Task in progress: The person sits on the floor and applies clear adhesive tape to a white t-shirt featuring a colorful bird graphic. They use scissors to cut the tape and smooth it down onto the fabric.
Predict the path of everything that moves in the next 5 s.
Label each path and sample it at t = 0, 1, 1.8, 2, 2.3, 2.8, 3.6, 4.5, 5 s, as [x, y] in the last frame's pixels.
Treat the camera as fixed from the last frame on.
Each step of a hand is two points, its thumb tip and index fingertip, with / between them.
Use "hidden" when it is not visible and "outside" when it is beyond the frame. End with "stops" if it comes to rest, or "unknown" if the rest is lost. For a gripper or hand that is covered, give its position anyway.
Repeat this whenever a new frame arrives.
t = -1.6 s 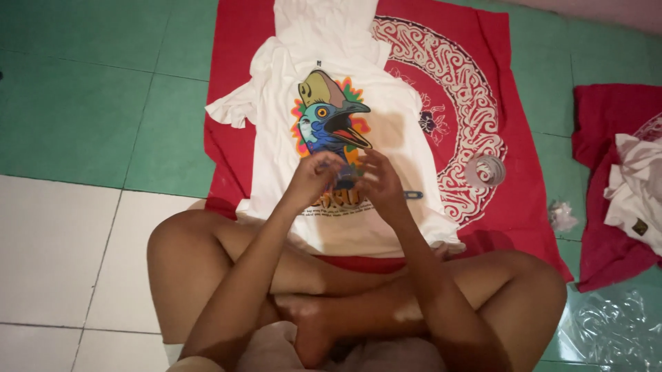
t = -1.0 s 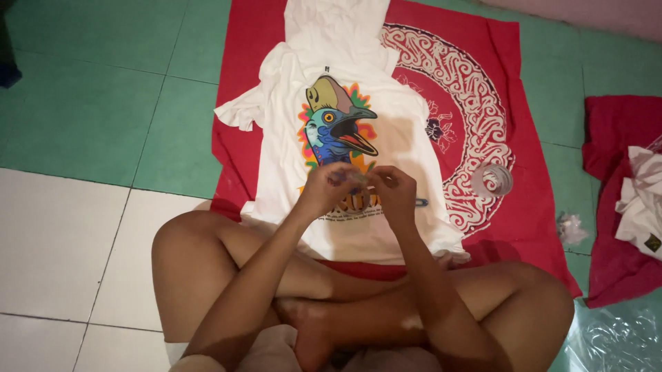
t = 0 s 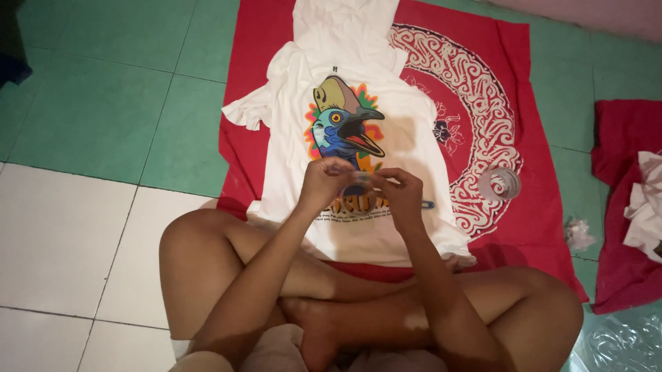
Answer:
roll of clear tape: [357, 202] [357, 202] [357, 202] [357, 202] [357, 202] [354, 178] [354, 155] [352, 173] [358, 159]
small piece of clear tape: [362, 178] [315, 138] [318, 132] stops
left hand: [357, 176]/[354, 168] [320, 139]/[311, 121] [315, 142]/[313, 122] [316, 143]/[314, 124] [320, 131]/[315, 120] [328, 171]/[341, 154] [338, 147]/[340, 132] [337, 161]/[336, 160] [331, 141]/[333, 141]
right hand: [370, 177]/[374, 173] [326, 149]/[330, 142] [328, 141]/[333, 133] [331, 137]/[336, 130] [347, 157]/[353, 155] [357, 197]/[374, 151] [360, 174]/[385, 124] [367, 189]/[383, 135] [371, 175]/[389, 130]

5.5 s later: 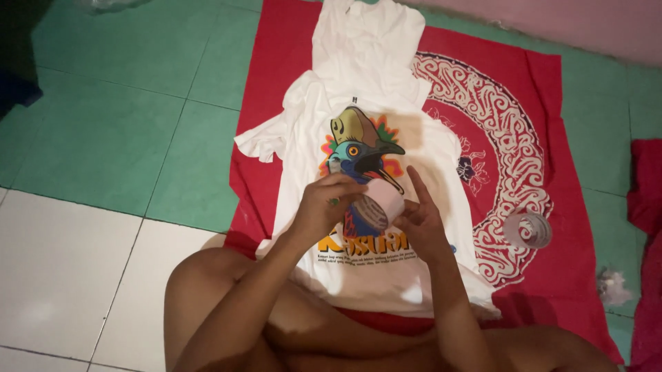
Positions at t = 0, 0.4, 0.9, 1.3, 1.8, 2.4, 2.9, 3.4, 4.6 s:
roll of clear tape: [378, 205] [375, 205] [375, 219] [377, 222] [379, 203] [377, 208] [374, 215] [377, 210] [378, 206]
left hand: [357, 192]/[369, 188] [358, 198]/[359, 196] [357, 209]/[358, 209] [360, 209]/[362, 210] [351, 189]/[355, 195] [357, 199]/[362, 197] [353, 206]/[357, 208] [363, 192]/[362, 196] [355, 192]/[360, 188]
right hand: [391, 223]/[412, 171] [388, 224]/[411, 170] [393, 237]/[408, 178] [394, 237]/[409, 178] [389, 225]/[411, 173] [392, 228]/[415, 173] [389, 234]/[404, 178] [393, 221]/[412, 171] [391, 219]/[411, 172]

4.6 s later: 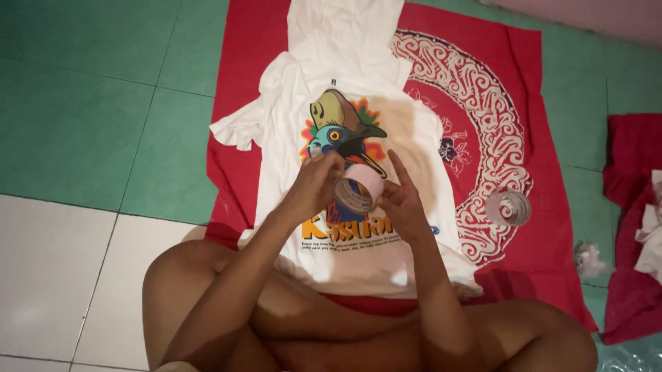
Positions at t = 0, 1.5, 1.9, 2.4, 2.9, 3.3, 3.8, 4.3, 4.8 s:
roll of clear tape: [359, 189] [359, 199] [350, 180] [358, 185] [360, 193] [361, 190] [352, 210] [355, 191] [357, 200]
left hand: [336, 176]/[340, 172] [337, 190]/[339, 195] [324, 168]/[324, 174] [337, 172]/[339, 167] [338, 182]/[342, 188] [348, 181]/[350, 173] [333, 203]/[334, 203] [342, 180]/[341, 184] [338, 192]/[339, 192]
right hand: [373, 202]/[392, 154] [378, 211]/[387, 162] [363, 198]/[385, 152] [373, 200]/[391, 154] [377, 202]/[388, 156] [375, 205]/[386, 156] [373, 224]/[372, 172] [365, 204]/[368, 161] [371, 209]/[367, 183]

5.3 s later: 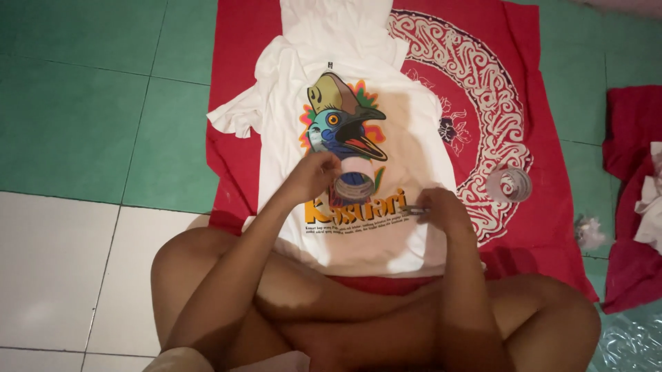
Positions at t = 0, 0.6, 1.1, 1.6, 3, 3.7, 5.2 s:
roll of clear tape: [354, 180] [350, 187] [345, 201] [345, 210] [383, 172] [369, 182] [378, 209]
blue thread snips: [417, 211] [425, 187] [377, 190] [374, 193] [423, 176] [408, 171] [402, 171]
left hand: [340, 172]/[340, 171] [338, 181]/[341, 176] [344, 184]/[343, 185] [347, 189]/[346, 189] [345, 154]/[346, 153] [346, 158]/[328, 132] [359, 191]/[363, 186]
right hand: [418, 222]/[418, 208] [423, 200]/[427, 182] [365, 193]/[363, 183] [363, 197]/[360, 191] [395, 160]/[399, 155] [379, 173]/[372, 160] [374, 187]/[374, 174]

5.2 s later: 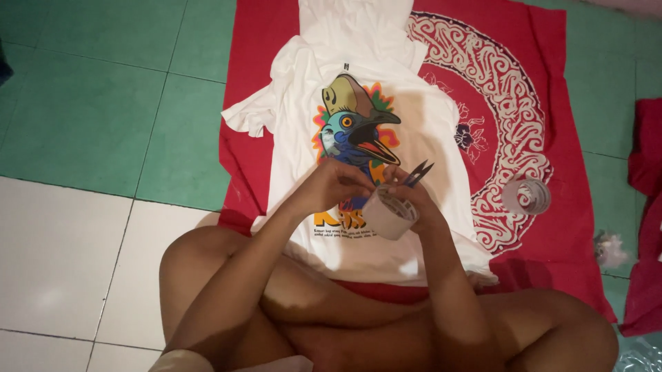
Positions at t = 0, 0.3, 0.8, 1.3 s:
roll of clear tape: [389, 214] [390, 213] [388, 210] [387, 192]
blue thread snips: [416, 176] [415, 175] [414, 173] [431, 171]
left hand: [370, 194]/[375, 189] [375, 194]/[381, 186] [370, 191]/[381, 183] [352, 170]/[356, 173]
right hand: [386, 191]/[386, 178] [386, 191]/[388, 177] [383, 191]/[384, 176] [404, 169]/[395, 174]

